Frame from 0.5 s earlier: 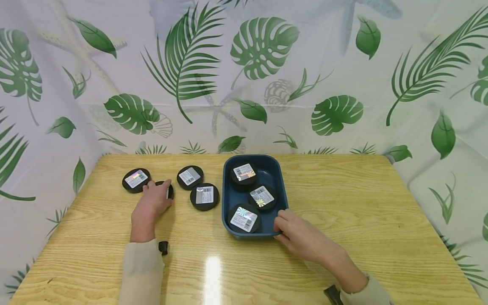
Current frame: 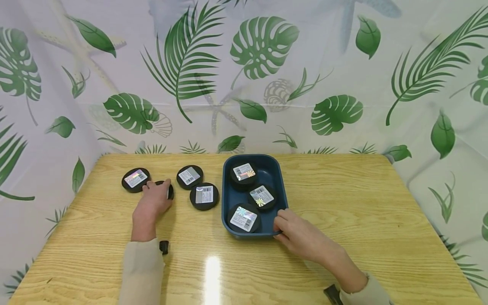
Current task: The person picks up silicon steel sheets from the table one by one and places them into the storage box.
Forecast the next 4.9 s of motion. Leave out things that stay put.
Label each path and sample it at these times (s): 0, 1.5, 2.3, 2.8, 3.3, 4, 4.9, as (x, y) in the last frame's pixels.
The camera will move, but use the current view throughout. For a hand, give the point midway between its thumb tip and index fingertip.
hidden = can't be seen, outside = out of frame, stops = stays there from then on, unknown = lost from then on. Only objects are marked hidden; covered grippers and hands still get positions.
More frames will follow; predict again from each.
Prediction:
black round disc with barcode label: (162, 191) (163, 191) (164, 191) (168, 193) (172, 187) (174, 178) (188, 170)
left hand: (183, 187) (184, 188) (185, 189) (189, 190) (193, 182) (192, 176) (206, 170)

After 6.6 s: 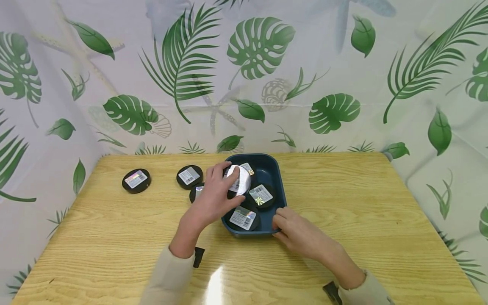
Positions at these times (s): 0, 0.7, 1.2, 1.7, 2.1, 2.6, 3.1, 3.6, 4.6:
black round disc with barcode label: (236, 180) (247, 185) (252, 187) (257, 189) (258, 188) (262, 189) stops
left hand: (250, 181) (260, 184) (262, 192) (266, 195) (269, 192) (273, 191) stops

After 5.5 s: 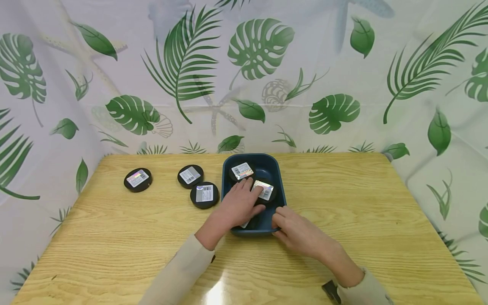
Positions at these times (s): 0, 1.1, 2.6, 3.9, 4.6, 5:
left hand: (269, 194) (257, 197) (243, 187) (221, 173) (196, 168) (181, 167)

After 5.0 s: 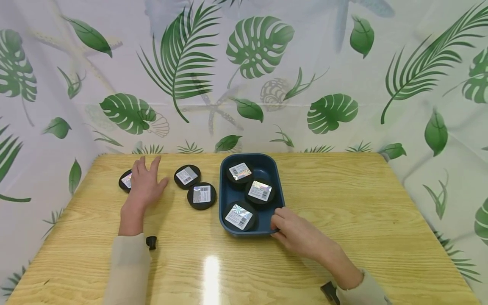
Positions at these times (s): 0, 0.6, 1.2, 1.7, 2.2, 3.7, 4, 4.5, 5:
black round disc with barcode label: (132, 180) (132, 180) (133, 178) (135, 181) (136, 186) (142, 190) (142, 191) (145, 191) (148, 192)
left hand: (177, 167) (168, 171) (168, 179) (163, 181) (161, 186) (166, 186) (166, 186) (167, 187) (171, 187)

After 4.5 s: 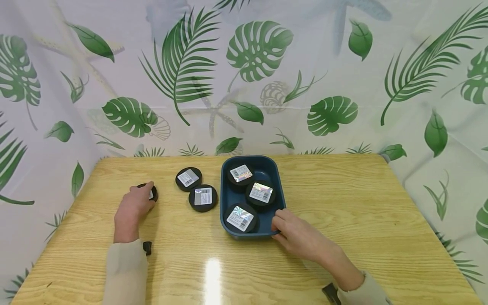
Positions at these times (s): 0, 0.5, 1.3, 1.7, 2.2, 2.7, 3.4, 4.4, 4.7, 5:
black round disc with barcode label: (146, 193) (150, 194) (154, 196) (158, 197) (162, 199) (164, 200) (170, 202) (175, 203) stops
left hand: (168, 189) (173, 190) (177, 192) (180, 192) (183, 192) (186, 197) (191, 198) (196, 199) stops

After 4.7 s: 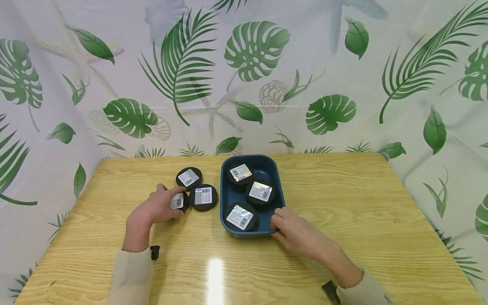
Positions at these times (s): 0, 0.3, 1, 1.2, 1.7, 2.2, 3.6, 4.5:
black round disc with barcode label: (176, 202) (174, 201) (173, 197) (175, 196) (179, 192) (182, 189) (212, 196) (231, 204)
left hand: (197, 198) (196, 197) (196, 192) (196, 191) (199, 189) (203, 186) (231, 194) (247, 203)

